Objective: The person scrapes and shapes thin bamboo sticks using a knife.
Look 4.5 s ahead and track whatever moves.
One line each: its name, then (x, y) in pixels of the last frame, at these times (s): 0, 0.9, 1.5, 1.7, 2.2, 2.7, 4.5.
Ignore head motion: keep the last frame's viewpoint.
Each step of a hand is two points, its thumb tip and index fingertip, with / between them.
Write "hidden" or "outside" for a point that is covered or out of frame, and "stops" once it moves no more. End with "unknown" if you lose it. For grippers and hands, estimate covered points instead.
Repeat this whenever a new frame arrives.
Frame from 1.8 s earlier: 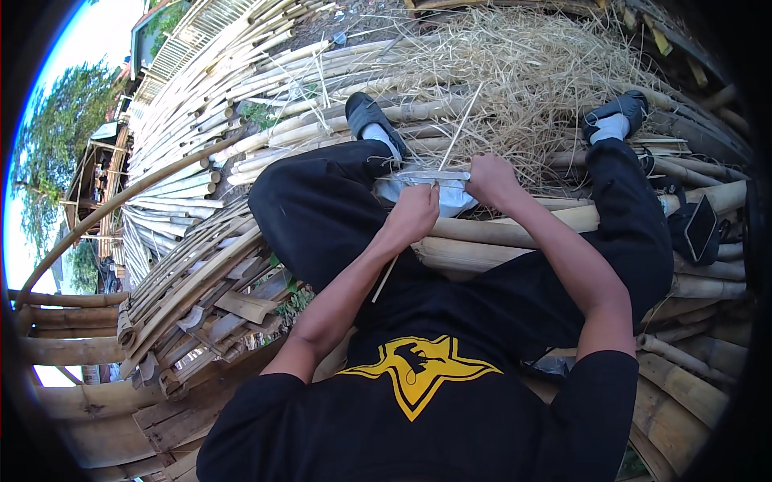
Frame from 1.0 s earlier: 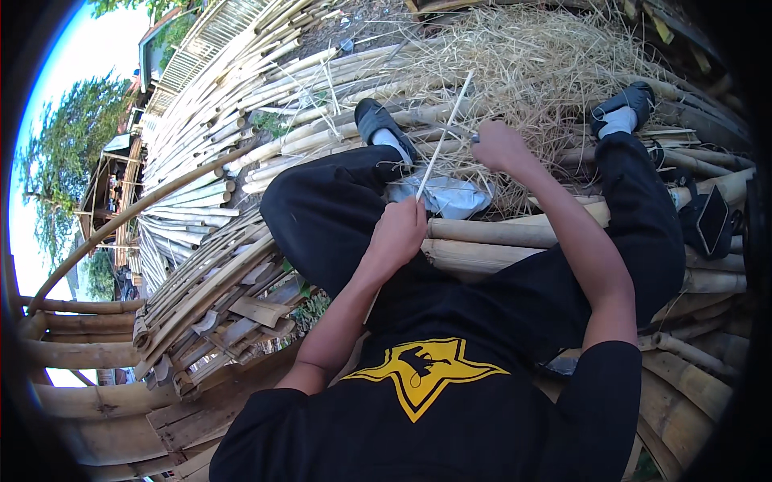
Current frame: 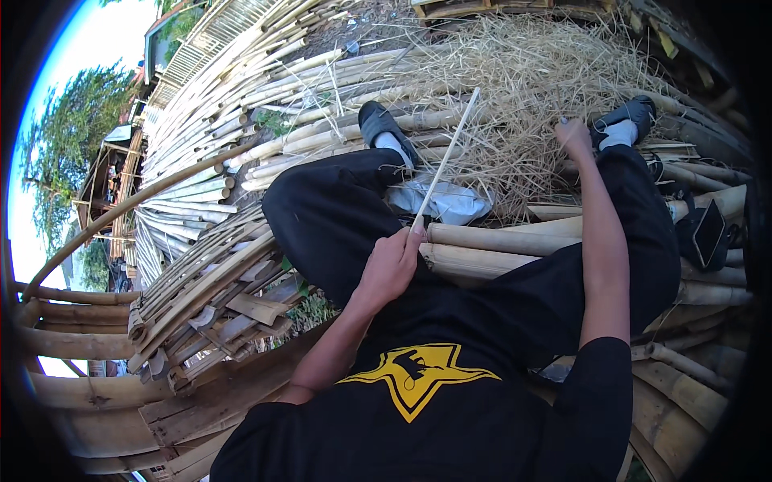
thin bamboo stick: (422, 210) (439, 195) (421, 189) (424, 189) (417, 224) (401, 228) (420, 221)
knife with black handle: (563, 122) (498, 99) (464, 161) (462, 163) (499, 142) (517, 118) (465, 170)
left hand: (418, 227)/(411, 248) (442, 176)/(453, 194) (433, 159)/(444, 167) (436, 162)/(447, 169) (432, 185)/(439, 191) (418, 200)/(427, 208) (439, 191)/(429, 206)
right hand: (558, 126)/(567, 130) (474, 101)/(477, 121) (477, 175)/(486, 173) (477, 176)/(486, 171) (511, 146)/(517, 146) (516, 126)/(524, 130) (480, 177)/(484, 174)

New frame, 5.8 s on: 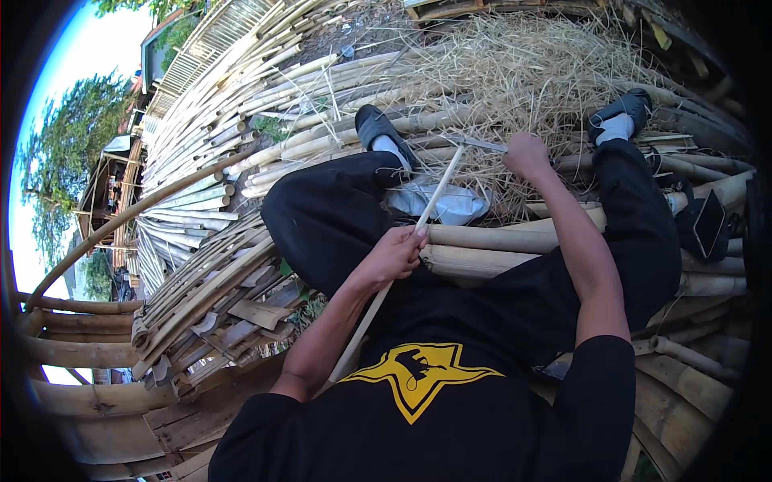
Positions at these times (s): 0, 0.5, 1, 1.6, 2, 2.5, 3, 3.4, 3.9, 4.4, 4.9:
thin bamboo stick: (402, 258) (359, 180) (335, 112) (416, 96) (455, 113) (471, 78) (487, 92) (486, 102) (490, 119) (462, 164) (438, 125)
knife with black handle: (497, 147) (501, 114) (464, 143) (519, 96) (572, 73) (528, 88) (495, 125) (488, 146) (498, 165) (554, 123) (503, 150)
left hand: (424, 227)/(419, 246) (359, 148)/(374, 162) (329, 108)/(354, 98) (333, 102)/(305, 87) (385, 142)/(361, 147) (445, 139)/(445, 137) (466, 146)/(460, 156) (457, 158)/(452, 164) (452, 184)/(453, 183) (425, 220)/(417, 228) (408, 191)/(402, 204)
right hand: (511, 152)/(516, 150) (489, 114)/(499, 134) (445, 155)/(461, 167) (510, 107)/(529, 107) (561, 93)/(578, 87) (524, 94)/(539, 111) (493, 134)/(516, 146) (494, 154)/(511, 159) (509, 165)/(517, 166) (565, 136)/(573, 138) (501, 155)/(510, 159)

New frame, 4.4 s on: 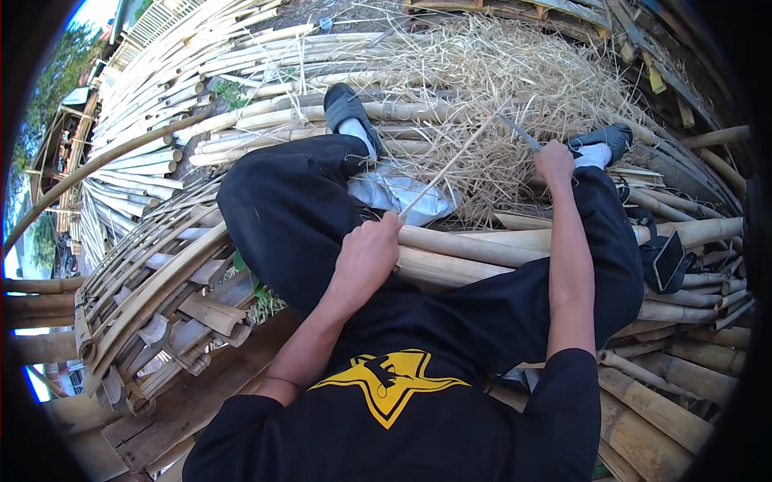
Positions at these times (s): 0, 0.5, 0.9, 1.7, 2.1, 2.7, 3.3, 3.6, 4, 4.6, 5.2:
thin bamboo stick: (444, 172) (427, 127) (439, 136) (430, 192) (422, 173) (394, 220) (428, 122) (457, 103) (464, 123) (463, 140) (474, 135)
knife with black handle: (533, 142) (481, 161) (432, 177) (504, 148) (482, 141) (547, 153) (506, 103) (513, 103) (502, 148) (499, 148) (481, 152)
left hand: (397, 226)/(386, 233) (382, 192)/(373, 204) (395, 193)/(386, 203) (387, 246)/(375, 255) (374, 239)/(362, 249) (354, 284)/(344, 292) (401, 180)/(412, 206) (444, 139)/(452, 166) (463, 161)/(464, 183) (462, 159)/(465, 188) (463, 172)/(447, 189)
right hand: (542, 157)/(549, 159) (479, 166)/(485, 171) (449, 191)/(454, 190) (510, 159)/(516, 163) (488, 157)/(495, 159) (547, 161)/(551, 164) (491, 103)/(492, 122) (490, 105)/(481, 115) (490, 131)/(473, 153) (487, 150)/(501, 162) (480, 165)/(498, 179)

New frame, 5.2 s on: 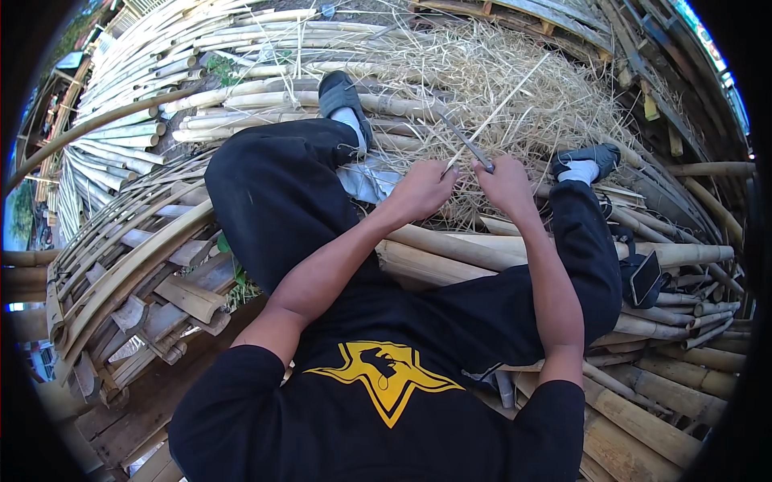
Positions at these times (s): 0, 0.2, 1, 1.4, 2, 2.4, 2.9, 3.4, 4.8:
thin bamboo stick: (474, 136) (469, 134) (467, 153) (454, 134) (451, 152) (458, 174) (459, 151) (455, 145) (417, 141)
knife with black handle: (478, 154) (466, 160) (538, 151) (454, 167) (456, 176) (529, 152) (523, 143) (458, 173) (523, 114)
left hand: (459, 171)/(441, 186) (453, 167)/(437, 181) (445, 189)/(432, 198) (436, 168)/(426, 177) (440, 181)/(430, 189) (443, 193)/(428, 204) (445, 173)/(425, 193) (440, 170)/(426, 183) (394, 182)/(400, 211)
right hand: (476, 166)/(491, 182) (471, 171)/(485, 182) (530, 155)/(536, 161) (468, 182)/(475, 183) (470, 179)/(476, 180) (525, 161)/(530, 165) (512, 148)/(512, 160) (467, 187)/(476, 186) (519, 125)/(523, 135)

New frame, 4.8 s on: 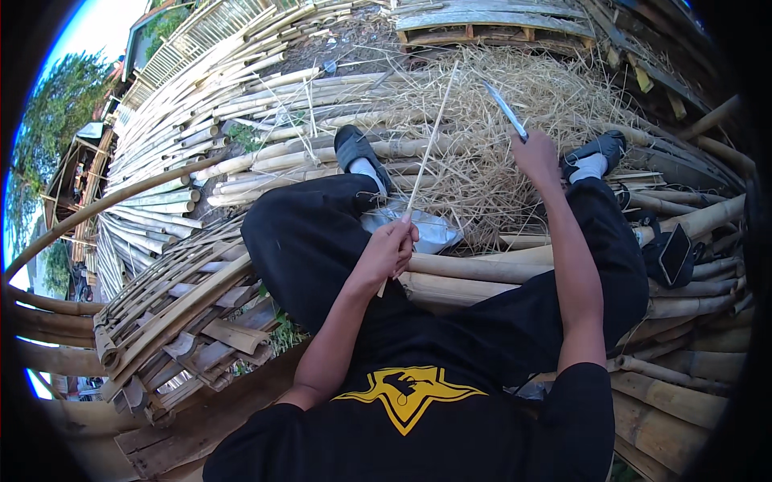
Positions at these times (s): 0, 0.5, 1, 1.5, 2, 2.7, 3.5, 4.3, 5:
thin bamboo stick: (420, 176) (433, 193) (432, 213) (456, 217) (426, 193) (434, 192) (427, 192) (455, 224) (453, 197)
knife with black handle: (517, 127) (449, 209) (521, 155) (506, 150) (459, 191) (454, 199) (450, 206) (541, 160) (488, 161)
left hand: (407, 217)/(417, 242) (425, 231)/(416, 245) (415, 265)/(409, 272) (452, 224)/(458, 236) (424, 204)/(434, 212) (433, 204)/(438, 213) (426, 217)/(434, 216) (432, 247)/(433, 256) (436, 234)/(442, 245)
right hand: (516, 139)/(524, 147) (460, 215)/(470, 214) (514, 141)/(514, 166) (483, 147)/(480, 164) (455, 202)/(471, 205) (460, 201)/(472, 208) (460, 216)/(469, 213) (531, 166)/(537, 171) (460, 159)/(463, 177)

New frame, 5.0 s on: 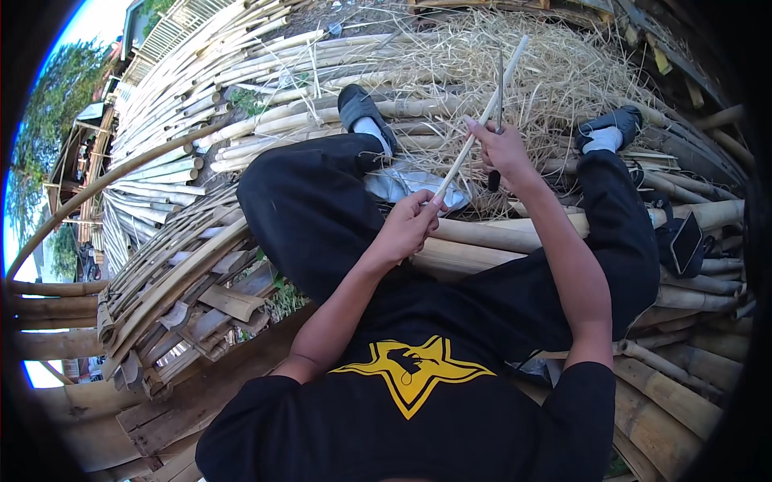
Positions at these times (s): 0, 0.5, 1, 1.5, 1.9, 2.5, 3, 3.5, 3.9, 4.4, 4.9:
thin bamboo stick: (460, 159) (435, 137) (431, 156) (427, 180) (434, 141) (427, 185) (426, 153) (430, 195) (400, 172) (426, 153) (410, 184)
knife with black handle: (498, 123) (447, 172) (442, 174) (555, 109) (447, 169) (543, 121) (438, 180) (505, 142) (537, 127) (441, 168) (525, 127)
left hand: (441, 198)/(447, 210) (426, 176)/(432, 181) (428, 186)/(425, 196) (421, 214)/(428, 216) (420, 182)/(419, 185) (412, 225)/(417, 230) (412, 183)/(423, 185) (417, 223)/(429, 218) (386, 217)/(396, 211) (412, 190)/(412, 179) (396, 234)/(403, 228)
right hand: (468, 120)/(470, 139) (453, 182)/(465, 183) (456, 183)/(464, 180) (540, 117)/(546, 127) (457, 181)/(469, 181) (534, 131)/(542, 137) (453, 189)/(460, 187) (509, 151)/(517, 148) (533, 127)/(541, 134) (451, 179)/(462, 176) (525, 130)/(536, 136)

